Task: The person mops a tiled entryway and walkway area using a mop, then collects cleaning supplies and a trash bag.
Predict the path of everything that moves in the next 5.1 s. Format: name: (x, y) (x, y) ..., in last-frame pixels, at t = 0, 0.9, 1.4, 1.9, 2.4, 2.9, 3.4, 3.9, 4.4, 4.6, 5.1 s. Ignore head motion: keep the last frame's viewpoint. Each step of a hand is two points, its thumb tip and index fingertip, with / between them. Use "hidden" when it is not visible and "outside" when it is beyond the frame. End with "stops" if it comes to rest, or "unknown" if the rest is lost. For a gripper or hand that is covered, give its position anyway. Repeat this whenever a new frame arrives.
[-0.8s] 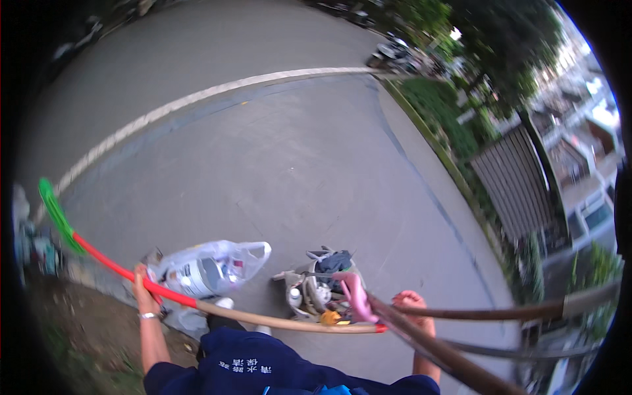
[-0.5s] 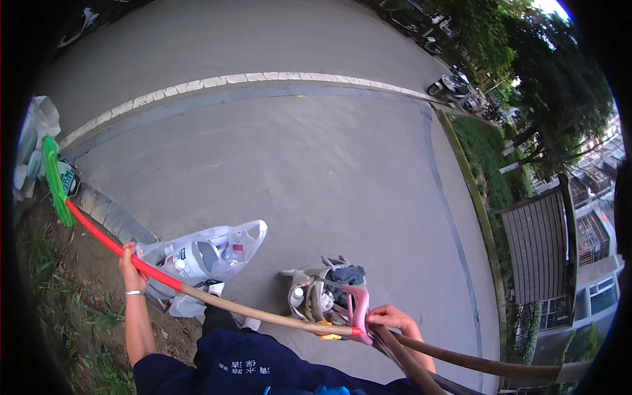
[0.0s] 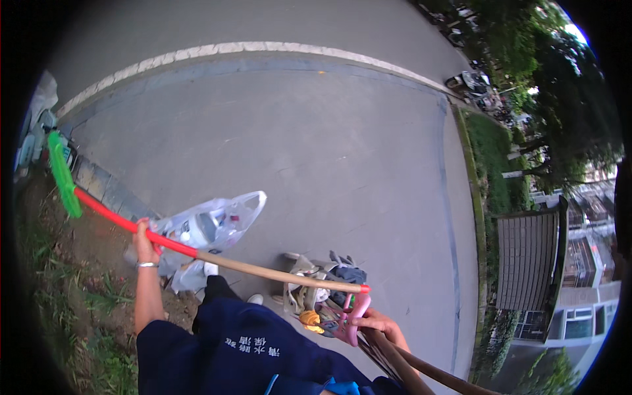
green broom with red and wooden handle: (193, 253) (197, 170) (203, 100) (223, 51) (262, 10) outside outside outside outside (358, 2) (371, 5)
translucent plastic trash bag with bottles: (202, 232) (216, 148) (217, 92) (248, 49) (280, 13) (304, 4) (318, 2) outside (360, 4) (365, 7) (379, 11)
bundle of long-handled mops and cleaning tools: (395, 357) (459, 237) (367, 158) (324, 112) (336, 63) (357, 16) (368, 40) (394, 39) (398, 45) (398, 45) (408, 47)
cleaning supply bucket with rags and pink handle: (321, 291) (304, 244) (325, 199) (343, 161) (351, 96) (366, 33) (369, 57) (391, 40) (396, 49) (397, 50) (403, 52)
left hand: (146, 221)/(147, 218) (166, 137)/(167, 135) (179, 84)/(180, 83) (210, 32)/(209, 34) outside outside outside outside outside outside outside
right hand: (367, 329)/(358, 314) (360, 231)/(346, 232) (317, 154)/(314, 162) (329, 140)/(329, 143) (343, 76)/(343, 78) (359, 17)/(359, 18) (367, 43)/(365, 45) (394, 33)/(393, 34) (394, 39)/(393, 42) (395, 41)/(394, 43) (404, 43)/(402, 45)

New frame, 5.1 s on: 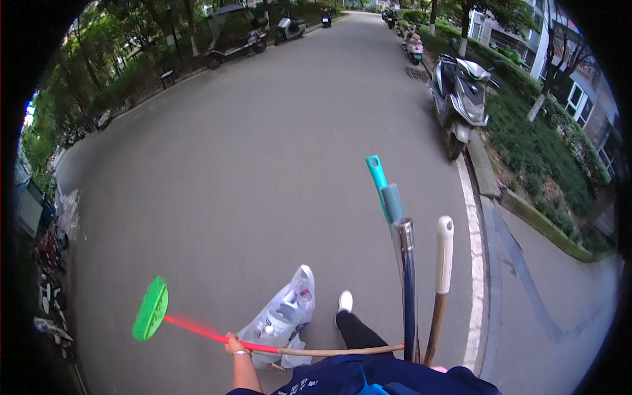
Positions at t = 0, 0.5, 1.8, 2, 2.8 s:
green broom with red and wooden handle: (267, 349) (282, 273) (295, 117) (299, 109) (316, 81)
translucent plastic trash bag with bottles: (280, 318) (289, 251) (313, 117) (317, 108) (324, 81)
bundle of long-handled mops and cleaning tools: (417, 311) (378, 270) (358, 128) (371, 118) (386, 89)
cleaning supply bucket with rags and pink handle: (439, 369) (440, 338) (404, 147) (399, 131) (395, 93)
left hand: (232, 334)/(229, 332) (251, 242)/(252, 248) (287, 104)/(286, 109) (285, 97)/(286, 100) (303, 74)/(303, 75)
right hand: (427, 365)/(429, 367) (413, 315)/(415, 321) (384, 138)/(385, 143) (385, 129)/(387, 133) (390, 92)/(390, 96)

